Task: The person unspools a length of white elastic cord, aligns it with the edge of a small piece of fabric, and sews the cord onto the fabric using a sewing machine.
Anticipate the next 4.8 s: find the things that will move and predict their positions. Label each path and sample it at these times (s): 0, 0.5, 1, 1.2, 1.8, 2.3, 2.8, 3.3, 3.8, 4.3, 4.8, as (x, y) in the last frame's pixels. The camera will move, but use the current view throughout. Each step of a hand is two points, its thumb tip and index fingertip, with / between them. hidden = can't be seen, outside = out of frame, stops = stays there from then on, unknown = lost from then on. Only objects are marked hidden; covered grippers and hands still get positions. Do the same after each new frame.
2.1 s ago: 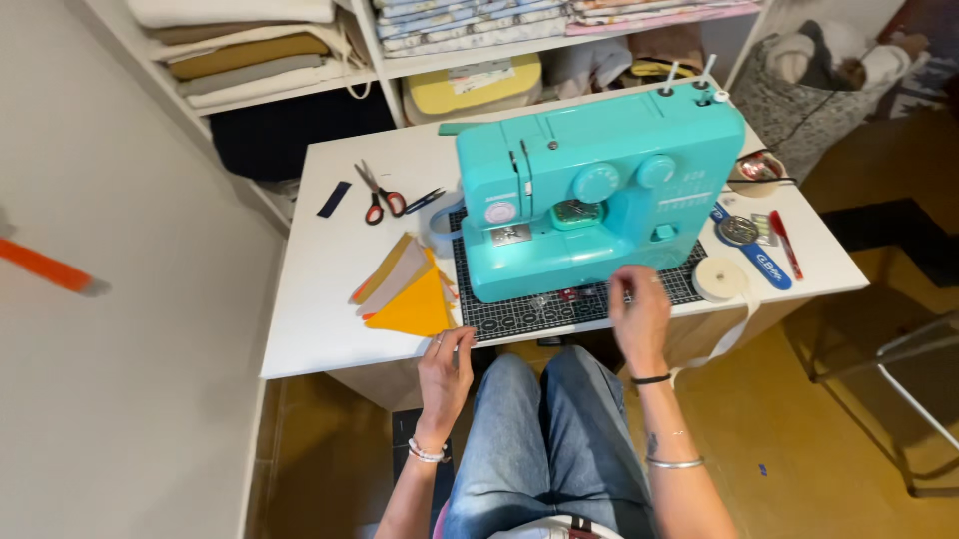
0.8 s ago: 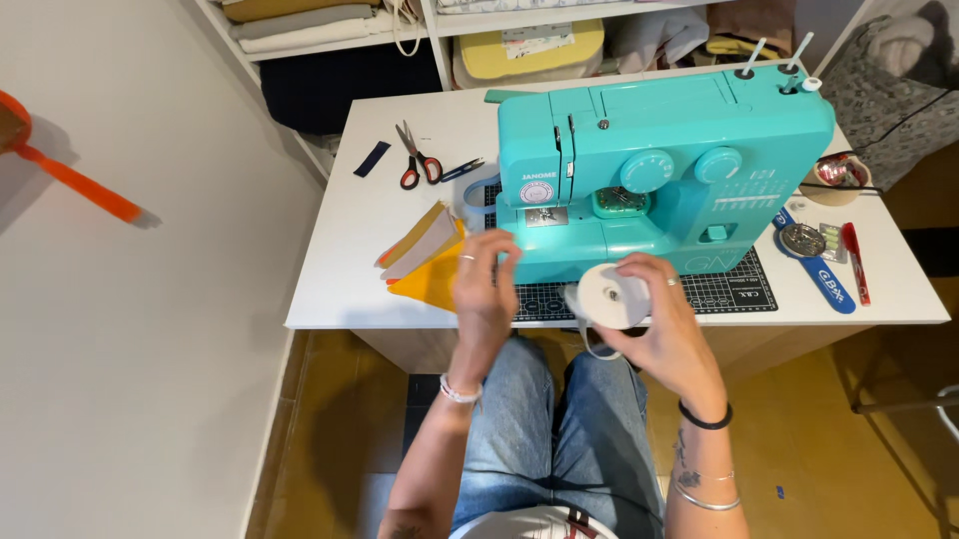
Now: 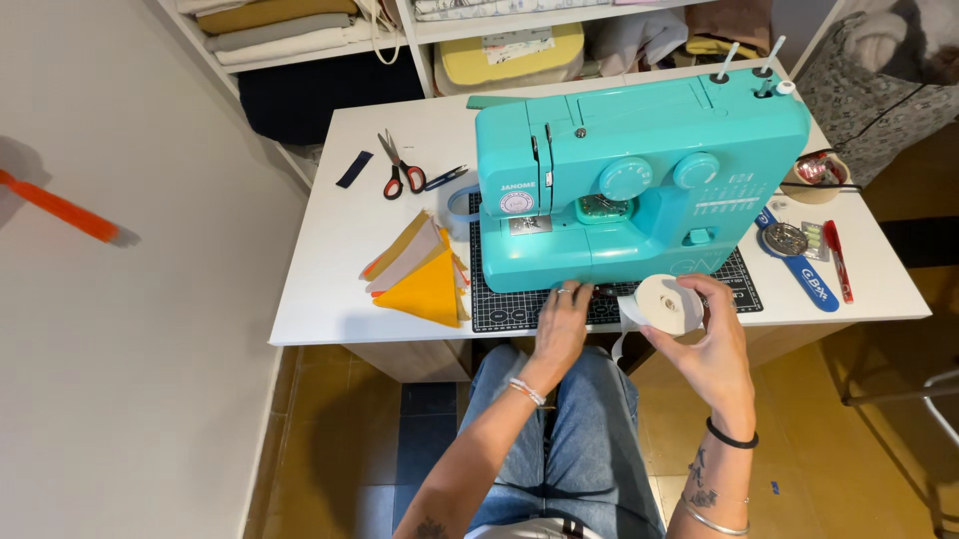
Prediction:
roll of white elastic tape: (667, 304) (742, 326) (780, 334) (754, 326) (671, 300) (671, 317) stops
strip of white elastic tape: (619, 341) (684, 348) (710, 354) (695, 358) (540, 313) (549, 290) (609, 230) (508, 287) (504, 298) (515, 303) (523, 289)
bunch of small red sewing clips: hidden hidden (749, 244) (764, 269) stops
left hand: (575, 309)/(590, 288) (710, 305)/(713, 281) (769, 271)/(781, 254) (721, 268)/(753, 297) (440, 301)/(440, 317) (538, 288)/(545, 289) (465, 253)/(493, 248) (540, 287)/(534, 278) (500, 308)/(503, 287) (508, 307)/(520, 299) (520, 289)/(525, 280)
right hand: (647, 334)/(684, 282) (711, 353)/(753, 305) (745, 360)/(794, 313) (723, 357)/(766, 307) (657, 323)/(677, 290) (580, 288)/(571, 280) (755, 176)/(739, 185) (537, 310)/(515, 261) (568, 307)/(549, 279) (561, 315)/(550, 266) (536, 293)/(546, 270)

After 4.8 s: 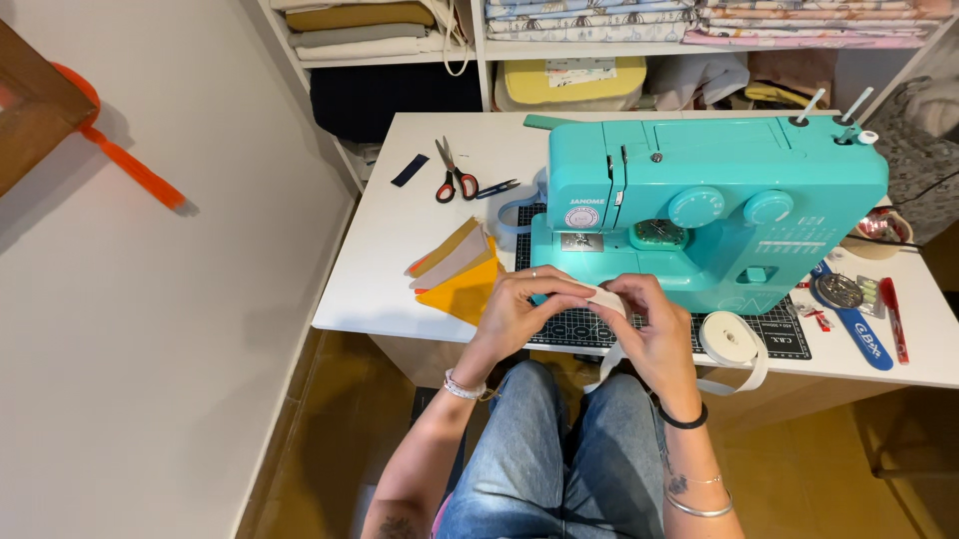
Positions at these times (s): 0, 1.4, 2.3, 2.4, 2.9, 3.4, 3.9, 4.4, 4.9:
strip of white elastic tape: (601, 298) (603, 290) (621, 288) (621, 289) (623, 291) (632, 290) stops
left hand: (584, 301)/(592, 293) (583, 288)/(590, 290) (613, 290)/(619, 295) (606, 289)/(610, 296) (606, 290)/(611, 297) (615, 290)/(618, 300) (611, 289)/(617, 298) (611, 282)/(618, 288) (617, 286)/(625, 290)
right hand: (595, 308)/(609, 287) (614, 299)/(622, 298) (621, 297)/(626, 295) (632, 296)/(639, 295) (635, 298)/(643, 299) (643, 298)/(650, 300) (635, 295)/(643, 295) stops

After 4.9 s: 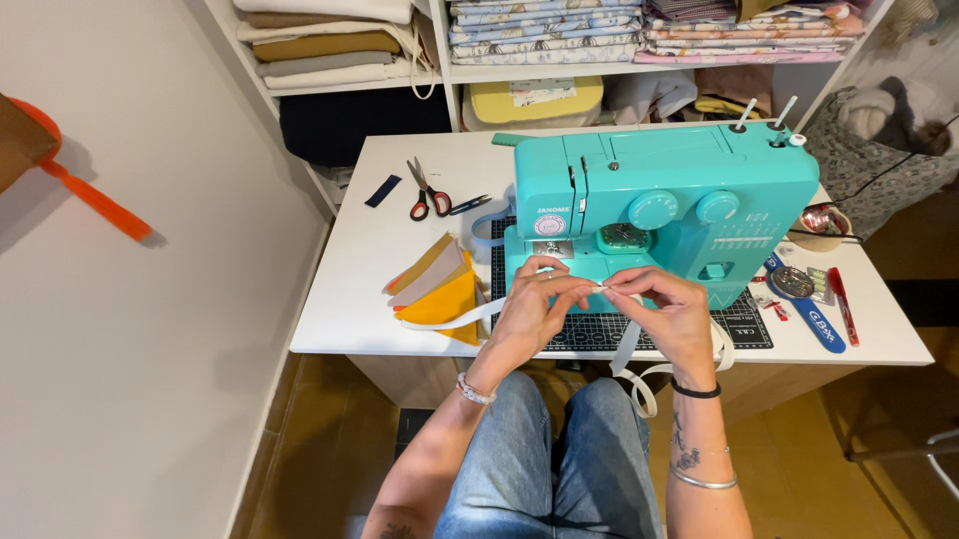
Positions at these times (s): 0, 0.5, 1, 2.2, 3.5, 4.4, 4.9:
strip of white elastic tape: (599, 289) (602, 291) (604, 288) (605, 289) (614, 289) (627, 275) (632, 279)
left hand: (588, 289)/(596, 292) (593, 291)/(599, 298) (593, 289)/(598, 298) (596, 292)/(604, 299) (601, 291)/(608, 301) (614, 280)/(624, 284) (617, 287)/(631, 291)
right hand: (604, 296)/(611, 296) (606, 297)/(613, 296) (605, 294)/(613, 294) (606, 297)/(613, 292) (621, 297)/(630, 295) (636, 280)/(645, 276) (637, 285)/(645, 281)

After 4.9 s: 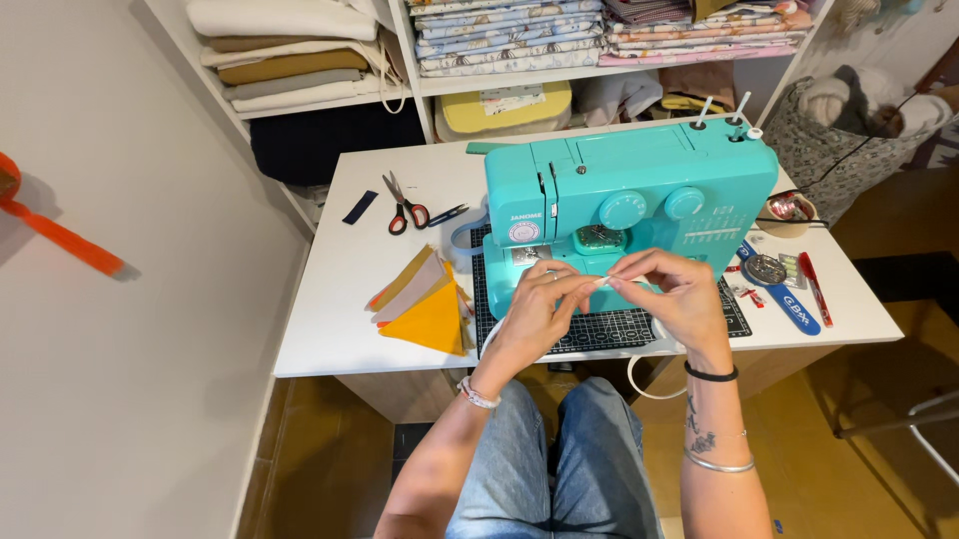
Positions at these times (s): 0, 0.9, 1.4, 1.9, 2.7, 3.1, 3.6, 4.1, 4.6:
strip of white elastic tape: (604, 280) (602, 280) (609, 271) (610, 274) (636, 264) (679, 240) (606, 280) stops
right hand: (609, 286)/(616, 280) (613, 284)/(617, 281) (623, 274)/(629, 269) (619, 280)/(625, 275) (665, 267)/(667, 255) (764, 211)/(768, 209) (611, 288)/(619, 283) stops

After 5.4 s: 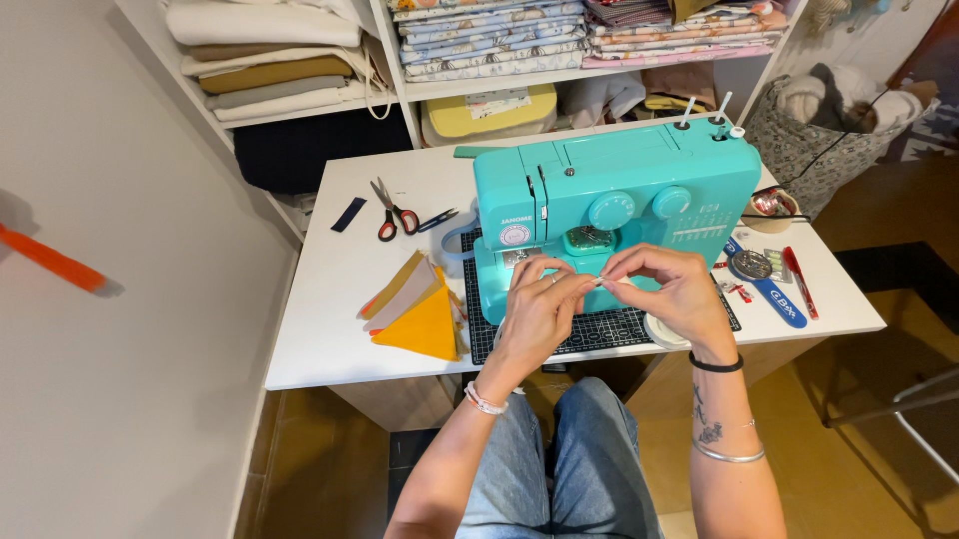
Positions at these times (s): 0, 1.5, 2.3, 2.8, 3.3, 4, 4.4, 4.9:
strip of white elastic tape: (599, 280) (605, 281) (607, 281) (650, 249) (619, 297) (602, 294) stops
left hand: (587, 284)/(593, 288) (591, 288)/(599, 289) (596, 288)/(602, 289) (563, 282)/(580, 269) (604, 297)/(609, 296) (584, 295)/(593, 294) stops
right hand: (607, 288)/(611, 283) (612, 290)/(617, 285) (613, 291)/(617, 287) (719, 231)/(715, 227) (618, 313)/(622, 293) (607, 306)/(619, 299) (605, 302)/(610, 297) (608, 303)/(610, 298)

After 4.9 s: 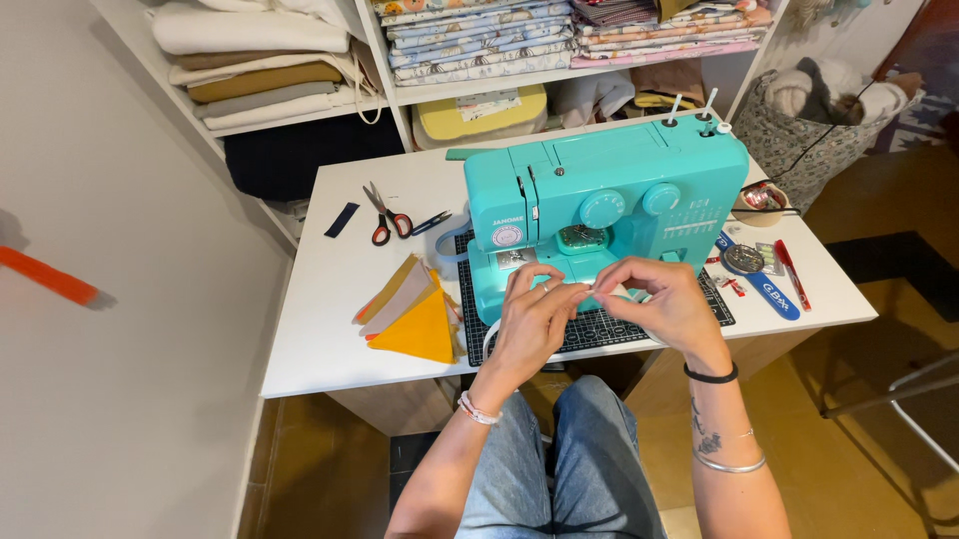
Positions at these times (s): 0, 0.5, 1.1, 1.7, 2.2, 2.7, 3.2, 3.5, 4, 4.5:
strip of white elastic tape: (590, 289) (590, 285) (597, 284) (604, 282) (606, 285) (607, 285) (607, 284) (615, 281) (624, 274) (602, 286)
left hand: (578, 296)/(588, 296) (575, 293)/(585, 292) (589, 288)/(594, 288) (588, 287)/(589, 291) (596, 287)/(598, 288) (591, 289)/(596, 290) (596, 288)/(600, 289) (594, 288)/(595, 290) (597, 282)/(598, 276) (591, 293)/(598, 286)
right hand: (599, 302)/(600, 297) (600, 297)/(602, 290) (605, 292)/(607, 286) (617, 291)/(623, 287) (608, 298)/(615, 296) (622, 294)/(629, 290) (617, 293)/(624, 288) (630, 293)/(638, 289) (670, 283)/(701, 235) (605, 294)/(614, 293)

